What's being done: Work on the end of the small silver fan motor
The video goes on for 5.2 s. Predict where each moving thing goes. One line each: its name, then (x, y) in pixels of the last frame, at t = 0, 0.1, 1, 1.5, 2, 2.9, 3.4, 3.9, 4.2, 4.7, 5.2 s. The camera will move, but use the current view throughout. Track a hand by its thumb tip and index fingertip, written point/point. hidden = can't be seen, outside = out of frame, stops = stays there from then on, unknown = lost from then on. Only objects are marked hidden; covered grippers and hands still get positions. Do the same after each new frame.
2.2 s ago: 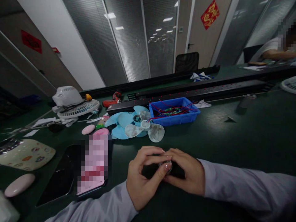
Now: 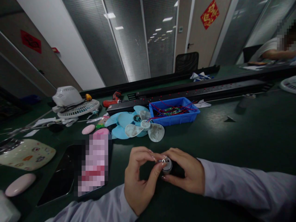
tiny metal ring: (164, 161) (165, 161) (157, 154) (152, 145) (166, 161) hidden hidden hidden hidden hidden hidden
left hand: (158, 164)/(154, 161) (159, 164)/(155, 160) (154, 156)/(146, 151) (151, 148)/(144, 148) (160, 163)/(155, 162) (165, 168)/(156, 157) (164, 166)/(163, 156) (151, 154)/(153, 150) (152, 153)/(147, 148) (160, 160)/(153, 158) (161, 161)/(156, 160)

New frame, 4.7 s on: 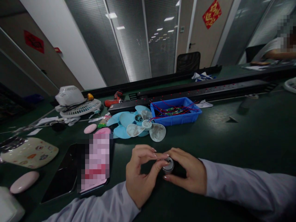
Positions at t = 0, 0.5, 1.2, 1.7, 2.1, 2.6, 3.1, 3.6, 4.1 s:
left hand: (162, 160)/(155, 158) (163, 161)/(158, 160) (165, 165)/(157, 156) (164, 165)/(165, 157) (157, 156)/(151, 151) (154, 154)/(150, 141) (156, 156)/(151, 151) (159, 161)/(160, 165) (160, 164)/(161, 168)

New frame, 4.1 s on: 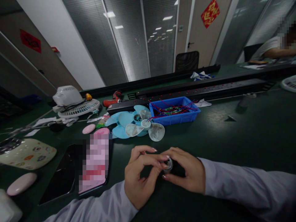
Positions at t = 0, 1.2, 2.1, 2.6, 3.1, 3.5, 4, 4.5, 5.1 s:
left hand: (159, 163)/(160, 168) (154, 151)/(154, 144) (159, 163)/(155, 162) (159, 164)/(157, 156) (162, 168)/(160, 159) (164, 168)/(160, 159) (165, 168)/(161, 157) (166, 168)/(158, 161) (166, 168)/(161, 158)

